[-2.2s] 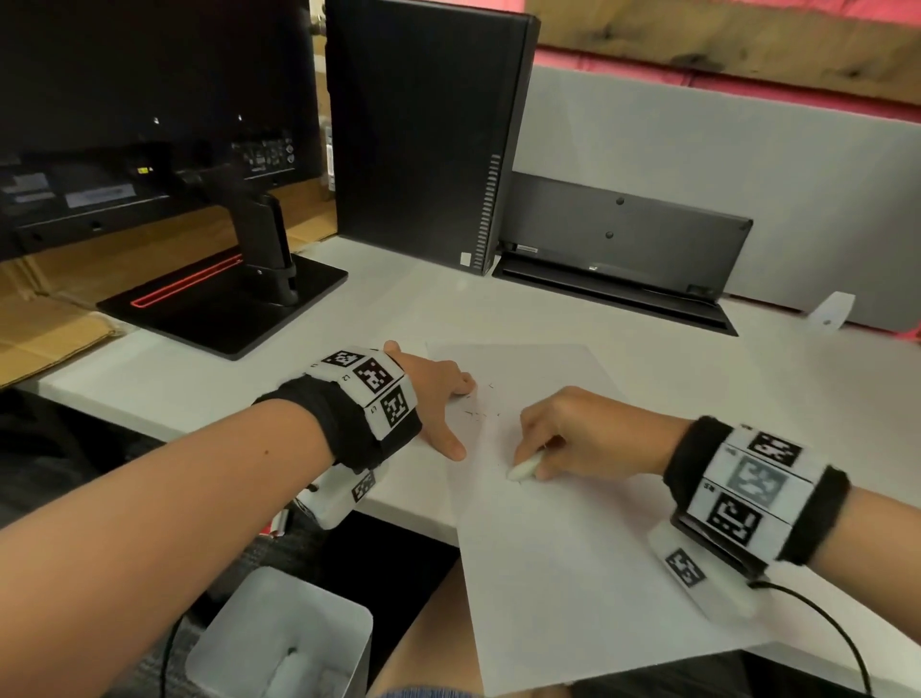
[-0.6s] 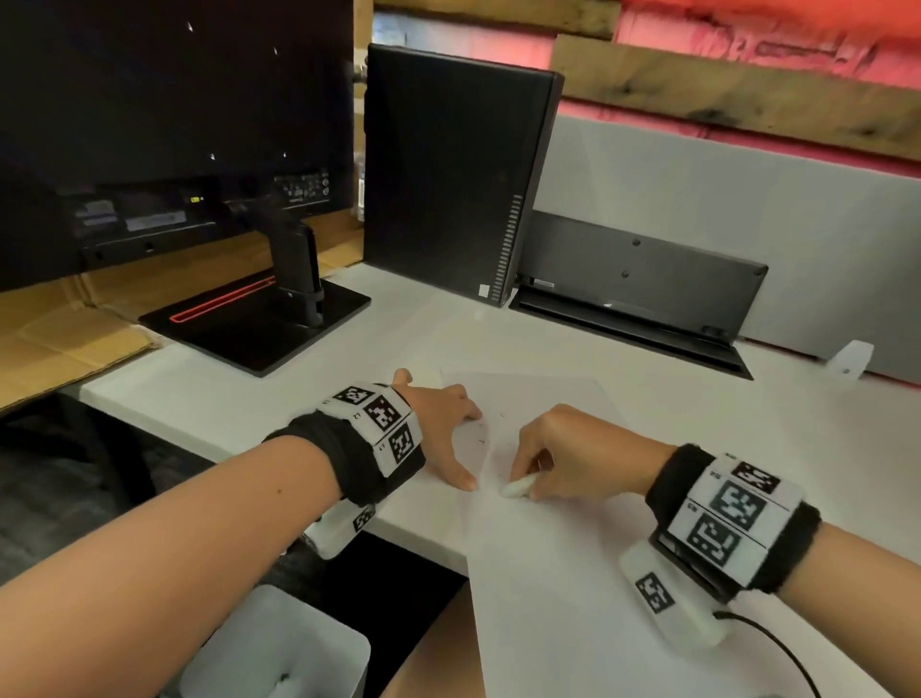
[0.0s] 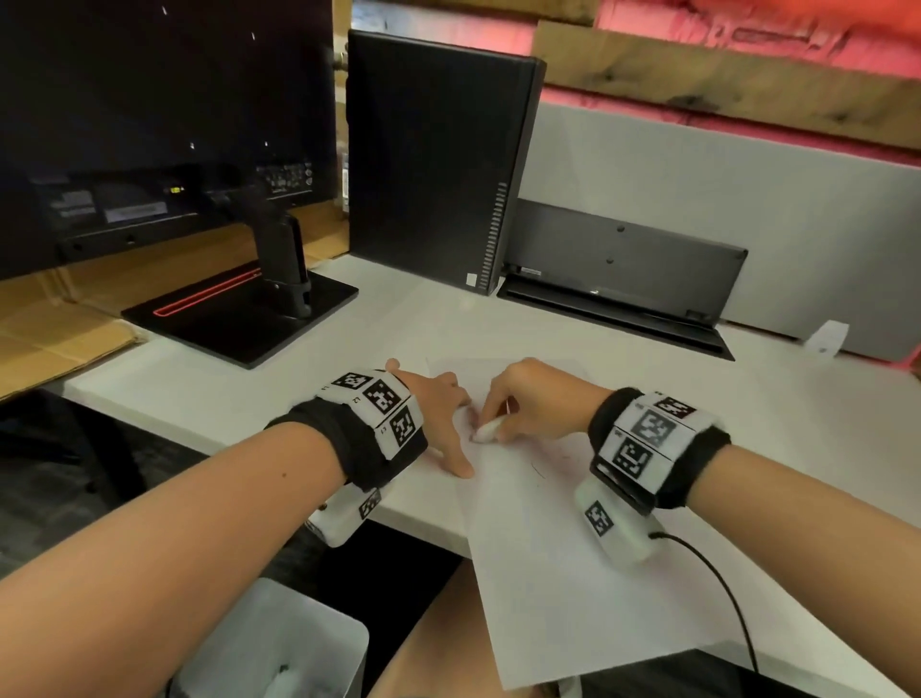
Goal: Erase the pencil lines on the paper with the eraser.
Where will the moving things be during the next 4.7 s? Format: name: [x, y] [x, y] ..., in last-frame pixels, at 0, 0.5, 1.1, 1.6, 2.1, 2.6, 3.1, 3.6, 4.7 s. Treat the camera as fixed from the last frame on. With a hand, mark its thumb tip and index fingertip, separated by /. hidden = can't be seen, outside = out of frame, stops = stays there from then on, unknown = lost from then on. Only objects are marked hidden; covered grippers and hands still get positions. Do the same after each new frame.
white eraser: [488, 430] [494, 432] [484, 430] [506, 450] [519, 458] [516, 451] [516, 461] [534, 417] [527, 448]
white paper sheet with pencil marks: [561, 511] [559, 509] [557, 507] [556, 511] [553, 508] [552, 507] [548, 510] [524, 518] [518, 515]
left hand: [474, 469]/[470, 404] [473, 469]/[467, 398] [473, 479]/[469, 404] [469, 479]/[464, 401] [497, 477]/[465, 398] [497, 476]/[466, 399] [492, 476]/[466, 398] [476, 471]/[483, 394] [488, 473]/[491, 389]
right hand: [477, 439]/[479, 433] [483, 442]/[485, 437] [475, 437]/[473, 433] [510, 459]/[496, 452] [520, 467]/[512, 459] [513, 460]/[510, 454] [520, 467]/[511, 463] [525, 419]/[541, 424] [518, 450]/[519, 450]

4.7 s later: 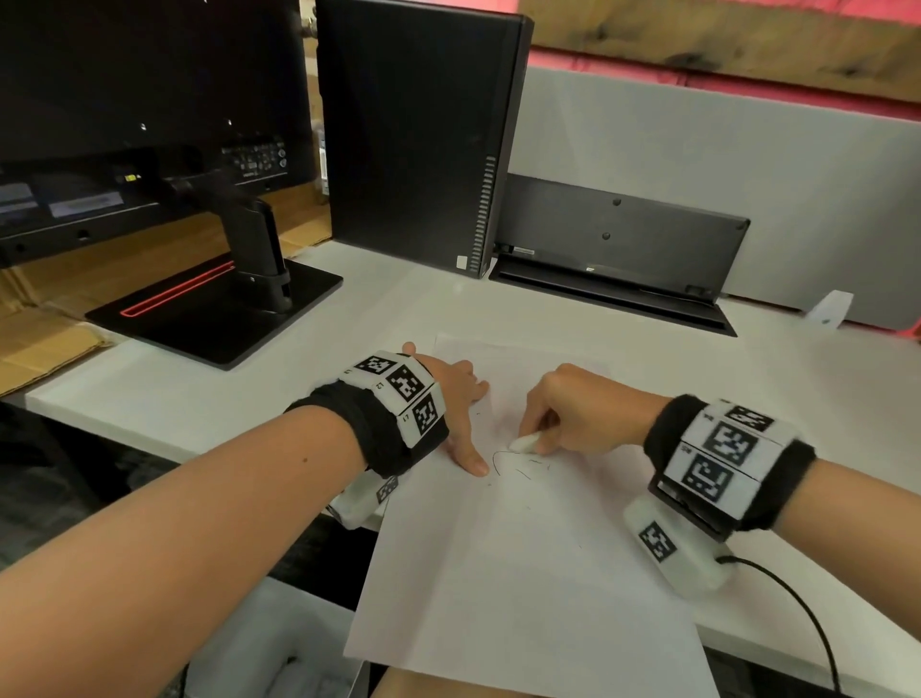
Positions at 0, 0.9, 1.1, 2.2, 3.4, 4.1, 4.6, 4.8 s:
white eraser: [525, 442] [516, 427] [516, 426] [514, 407] [491, 379] [521, 421] [523, 389] [530, 417]
white paper sheet with pencil marks: [518, 511] [517, 510] [520, 510] [521, 511] [554, 511] [535, 512] stops
left hand: [485, 470]/[486, 380] [486, 467]/[484, 377] [486, 467]/[484, 377] [484, 469]/[483, 377] [455, 434]/[460, 368] [468, 430]/[469, 366] [488, 457]/[494, 382] [489, 451]/[496, 376]
right hand: [516, 444]/[517, 443] [504, 427]/[511, 428] [506, 431]/[516, 428] [502, 409]/[511, 410] [486, 383]/[494, 381] [519, 427]/[518, 427] [521, 393]/[523, 389] [526, 421]/[522, 423]

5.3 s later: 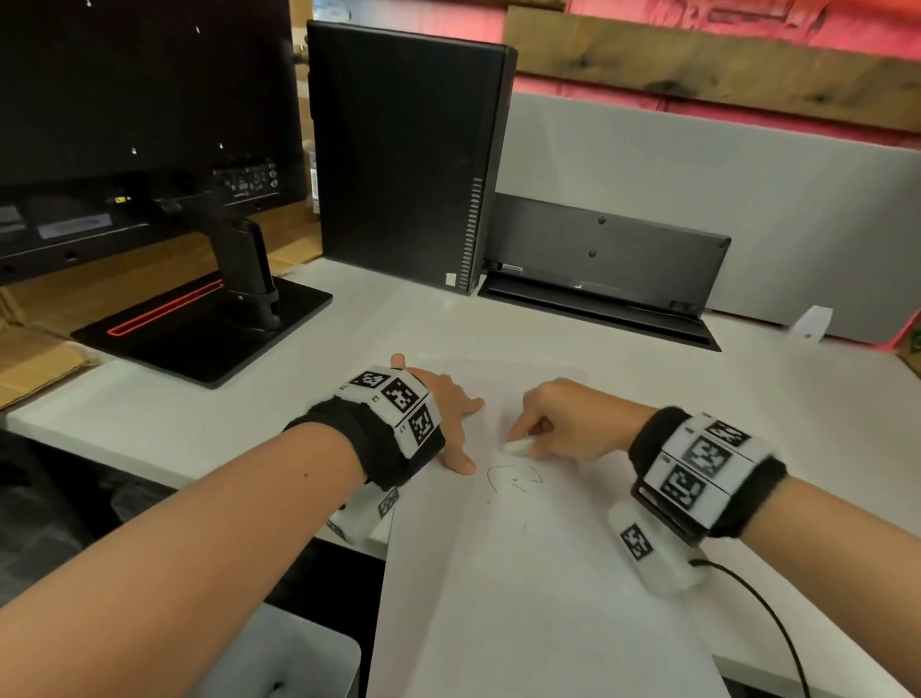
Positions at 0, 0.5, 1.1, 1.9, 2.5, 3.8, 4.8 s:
white eraser: [518, 446] [537, 451] [531, 435] [529, 448] [547, 446] [526, 395] [523, 472]
left hand: [475, 467]/[482, 394] [476, 467]/[503, 403] [475, 470]/[502, 404] [477, 467]/[502, 403] [497, 479]/[509, 405] [490, 482]/[487, 396] [490, 485]/[472, 415]
right hand: [515, 448]/[503, 448] [535, 454]/[529, 454] [522, 437]/[527, 442] [526, 448]/[537, 452] [552, 449]/[542, 445] [528, 402]/[525, 395] [513, 465]/[533, 482]

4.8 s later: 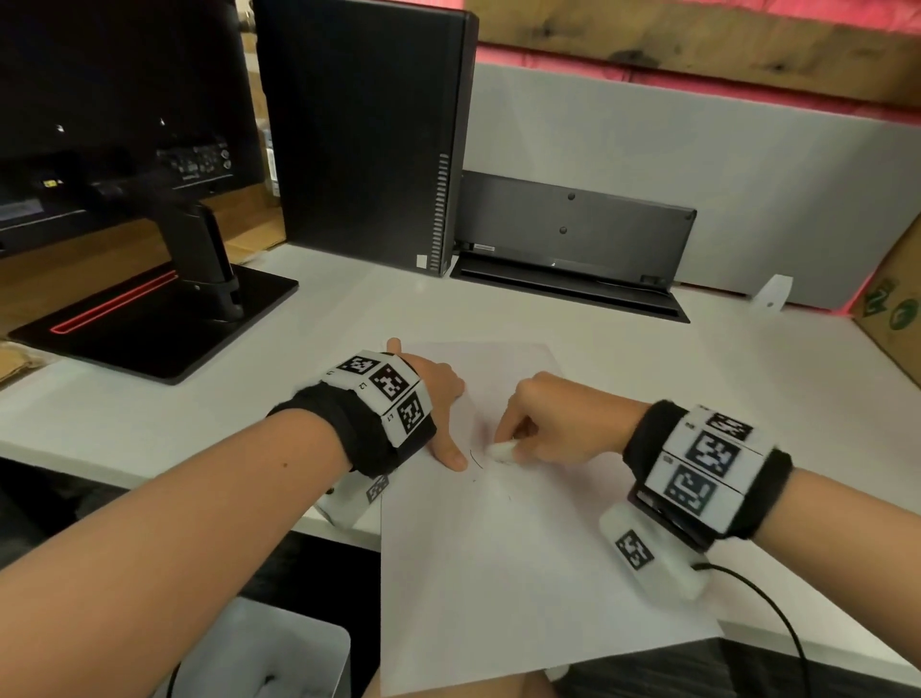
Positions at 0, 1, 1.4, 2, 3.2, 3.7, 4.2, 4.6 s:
white eraser: [501, 450] [514, 467] [508, 422] [482, 450] [491, 421] [481, 442] stops
left hand: [469, 465]/[449, 397] [480, 483]/[494, 397] [477, 478]/[484, 391] [479, 477]/[474, 388] [477, 474]/[471, 387] [477, 475]/[473, 387] [473, 469]/[469, 386] [474, 476]/[462, 403]
right hand: [490, 444]/[511, 459] [508, 465]/[514, 473] [501, 420]/[503, 424] [497, 443]/[516, 448] [495, 416]/[501, 423] [484, 441]/[496, 451] [478, 436]/[489, 441] [482, 444]/[469, 452]

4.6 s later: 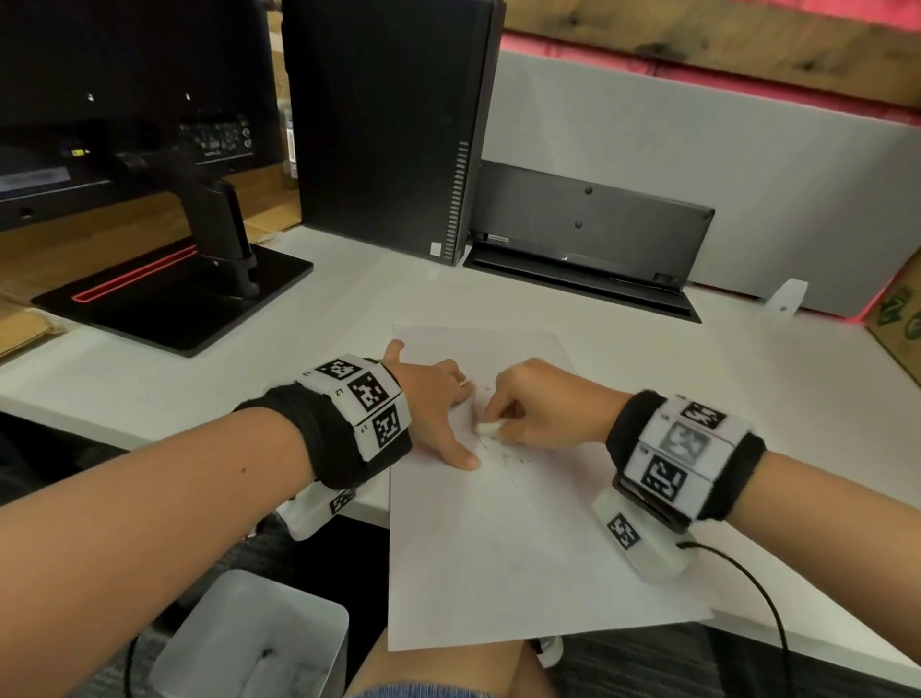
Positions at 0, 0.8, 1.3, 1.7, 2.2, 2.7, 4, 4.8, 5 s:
white eraser: [489, 427] [489, 444] [487, 436] [486, 430] [481, 420] [497, 407] [476, 428] stops
left hand: [483, 461]/[472, 390] [483, 460]/[473, 386] [482, 459]/[477, 384] [482, 459]/[479, 383] [480, 459]/[479, 389] [464, 457]/[469, 369] [470, 465]/[464, 378] stops
right hand: [492, 430]/[478, 437] [486, 441]/[480, 450] [477, 438]/[471, 442] [480, 435]/[470, 435] [473, 427]/[464, 426] [494, 410]/[496, 402] [464, 433]/[470, 435] [464, 426]/[467, 424] [462, 427]/[474, 432]

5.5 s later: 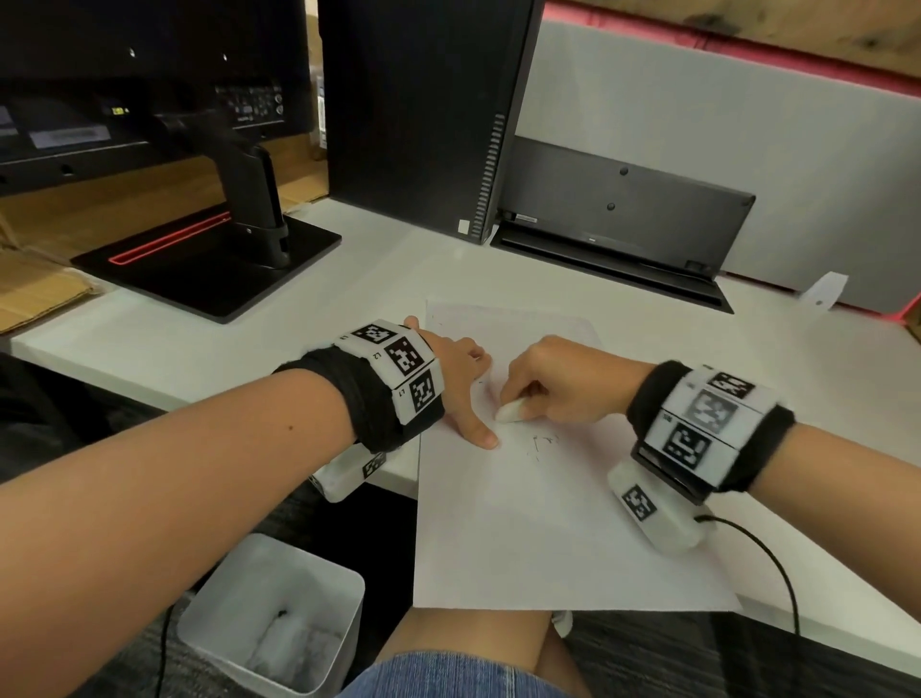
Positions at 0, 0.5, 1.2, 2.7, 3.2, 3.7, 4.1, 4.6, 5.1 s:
white eraser: [509, 412] [508, 407] [522, 424] [542, 387] [571, 401] [586, 351] [555, 367] [570, 397] [581, 434]
left hand: [501, 443]/[490, 357] [500, 441]/[488, 359] [480, 441]/[488, 350] [502, 446]/[508, 362] [512, 444]/[511, 358] [522, 422]/[518, 349] stops
right hand: [498, 414]/[514, 420] [496, 408]/[506, 415] [518, 430]/[515, 428] [533, 392]/[539, 393] [571, 403]/[568, 400] [594, 357]/[587, 347] [544, 366]/[554, 370] [559, 399]/[569, 404] [572, 432]/[587, 443]

